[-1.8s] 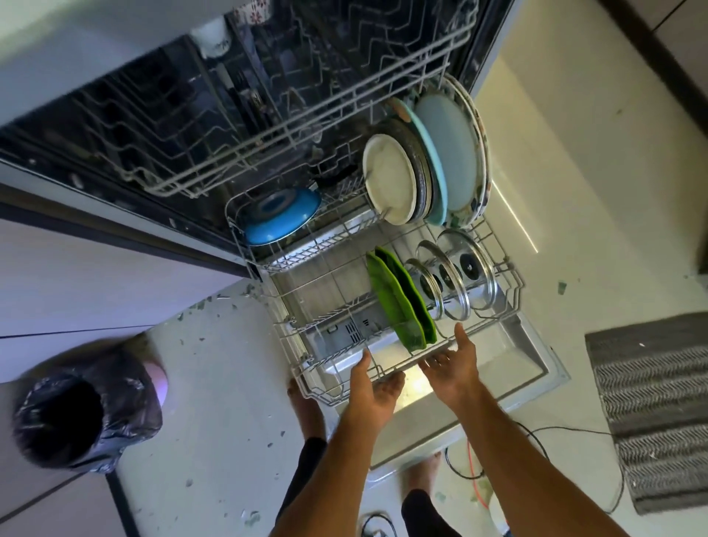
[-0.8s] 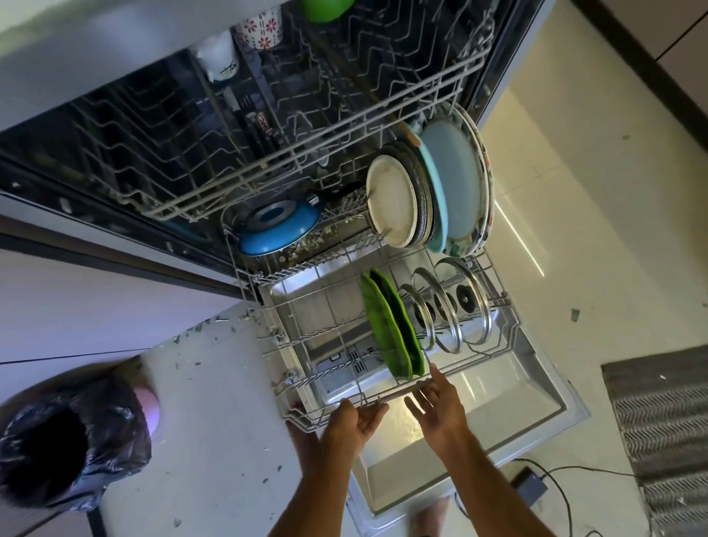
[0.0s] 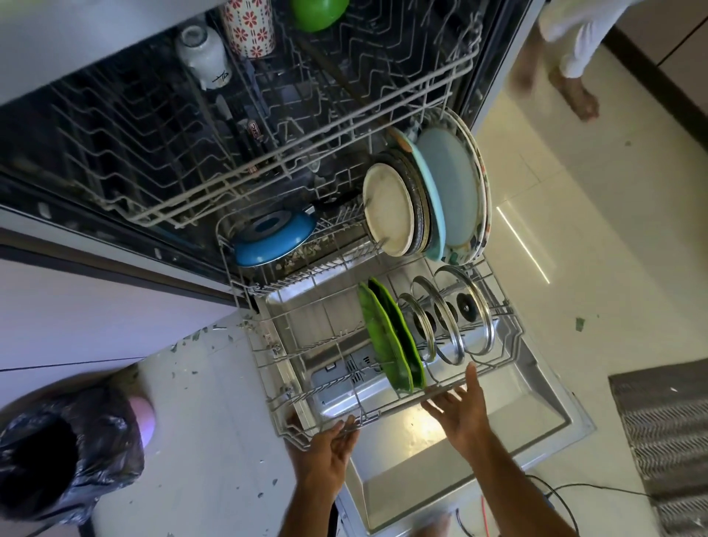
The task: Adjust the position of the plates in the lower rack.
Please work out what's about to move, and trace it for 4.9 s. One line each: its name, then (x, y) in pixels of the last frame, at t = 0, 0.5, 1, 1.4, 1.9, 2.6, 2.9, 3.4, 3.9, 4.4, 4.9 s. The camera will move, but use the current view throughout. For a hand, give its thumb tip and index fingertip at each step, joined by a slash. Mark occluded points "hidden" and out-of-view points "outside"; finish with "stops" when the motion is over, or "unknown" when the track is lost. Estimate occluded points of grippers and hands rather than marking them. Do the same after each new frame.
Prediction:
lower dishwasher rack: (365, 308) (371, 321) (373, 317) (375, 315) (367, 314) (369, 309) (367, 309) (363, 308) (363, 310) (364, 308) (360, 306)
left hand: (343, 428)/(352, 426) (350, 446)/(357, 441) (352, 451)/(352, 440) (349, 448)/(360, 443) (350, 442)/(356, 437) (345, 447)/(352, 437) (342, 446)/(347, 435) (339, 434)/(340, 430) (350, 432)/(351, 430) (384, 423)/(387, 427) (374, 399)/(366, 397)
right hand: (467, 365)/(452, 374) (462, 391)/(462, 399) (464, 394)/(465, 399) (467, 384)/(462, 396) (455, 399)/(454, 391) (461, 389)/(462, 381) (456, 386)/(456, 385) (451, 388)/(452, 385) (447, 396)/(449, 395) (487, 345)/(493, 337) (486, 216)/(488, 211)

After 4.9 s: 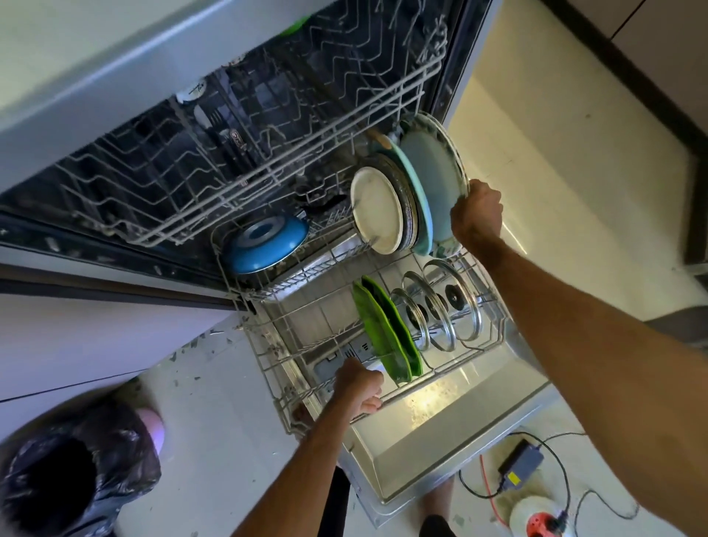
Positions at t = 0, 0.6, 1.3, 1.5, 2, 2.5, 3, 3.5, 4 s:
floral-rimmed plates: (436, 183) (465, 177) (511, 227) (400, 261) (341, 301) (348, 310) stops
left hand: (377, 382)/(369, 381) (378, 375)/(379, 377) (358, 310)/(378, 324) (322, 305)/(345, 321) (308, 359)/(310, 363) (315, 372)/(314, 370) (324, 387)/(322, 377) (357, 418)/(363, 438) (347, 426)/(351, 416)
right hand: (464, 204)/(465, 198) (516, 214)/(510, 210) (586, 293)/(565, 289) (457, 299)/(444, 299) (392, 318)/(379, 318) (401, 323)/(395, 324) (405, 332)/(407, 330) (450, 379)/(452, 389) (447, 370)/(446, 366)

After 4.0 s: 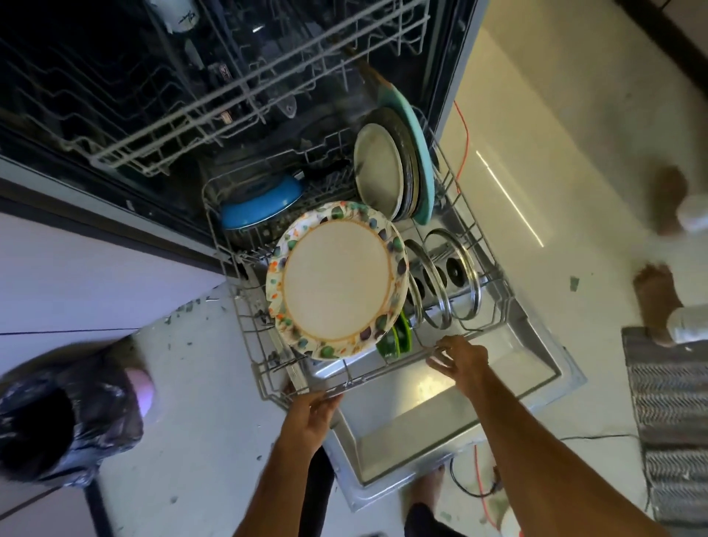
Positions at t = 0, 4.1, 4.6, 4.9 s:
lower dishwasher rack: (356, 266) (298, 175) (294, 167) (294, 167)
left hand: (327, 399)/(332, 387) (266, 225)/(272, 224) (261, 220)/(268, 218) (301, 227)/(313, 227)
right hand: (441, 349)/(441, 345) (373, 180)/(362, 180) (349, 192)/(351, 182) (372, 224)/(380, 219)

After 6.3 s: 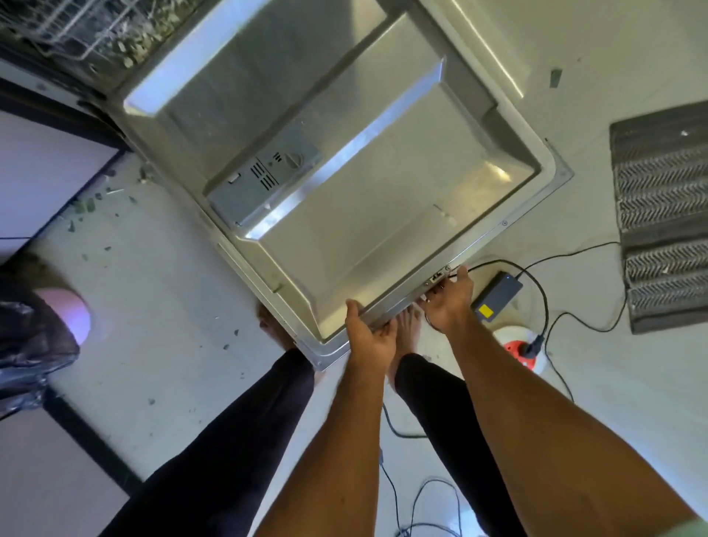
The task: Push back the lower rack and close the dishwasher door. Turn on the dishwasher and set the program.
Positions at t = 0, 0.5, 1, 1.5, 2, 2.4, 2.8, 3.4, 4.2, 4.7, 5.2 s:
dishwasher door: (337, 161) (360, 129) hidden hidden hidden hidden hidden hidden hidden hidden hidden
left hand: (355, 298)/(370, 303) (294, 295)/(336, 296) unknown
right hand: (458, 264)/(427, 266) (506, 244)/(454, 260) unknown

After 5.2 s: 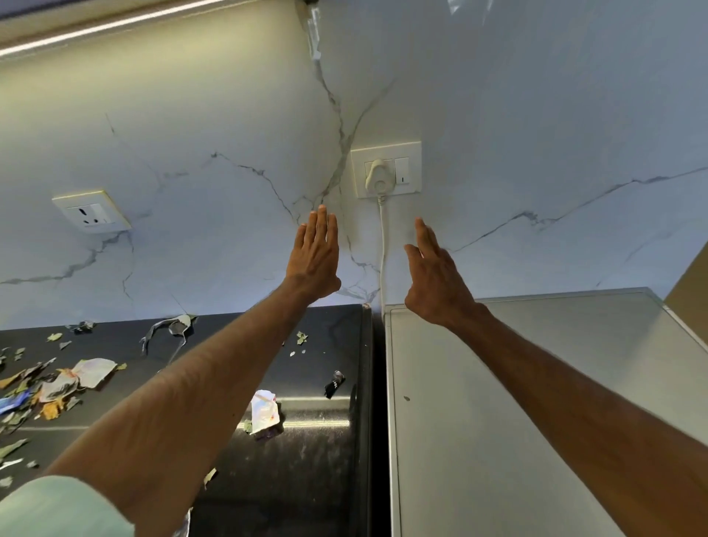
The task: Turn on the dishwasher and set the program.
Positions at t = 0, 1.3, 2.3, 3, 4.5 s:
left hand: (331, 276)/(328, 215) (329, 270)/(333, 212) (370, 355)/(376, 316) outside outside
right hand: (406, 290)/(406, 257) (415, 270)/(424, 262) (448, 380)/(443, 369) outside outside

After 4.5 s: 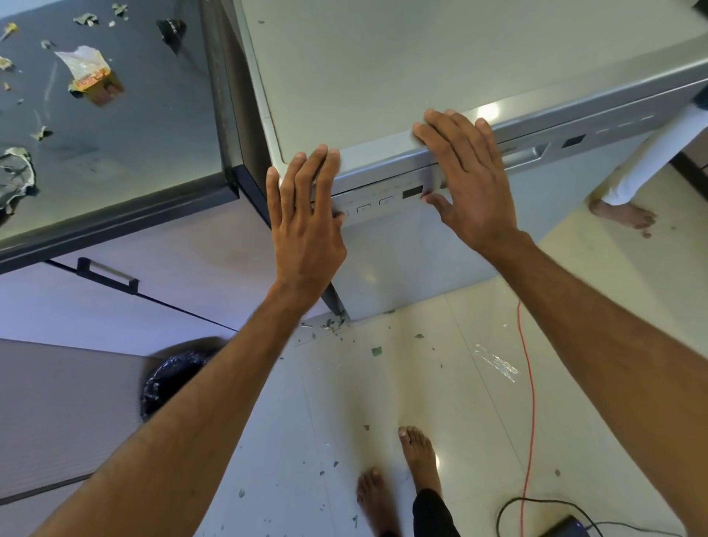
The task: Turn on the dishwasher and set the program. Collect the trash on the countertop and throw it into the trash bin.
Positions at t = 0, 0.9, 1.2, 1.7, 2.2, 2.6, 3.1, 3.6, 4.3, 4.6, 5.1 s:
crumpled grey wrapper scrap: (13, 180) (13, 180) (13, 180) (13, 180) (13, 180) (13, 180) (13, 180) (13, 180) outside outside outside
left hand: (334, 212)/(323, 152) (383, 208)/(319, 167) (388, 210)/(322, 165) (386, 212)/(321, 166) (385, 216)/(319, 167) (366, 261)/(324, 159) (27, 223)/(6, 177) outside outside outside outside
right hand: (416, 187)/(433, 121) (426, 191)/(457, 134) (418, 198)/(451, 133) (417, 198)/(452, 134) (425, 196)/(450, 135) (420, 223)/(441, 130) (135, 198)/(129, 128) outside outside outside outside

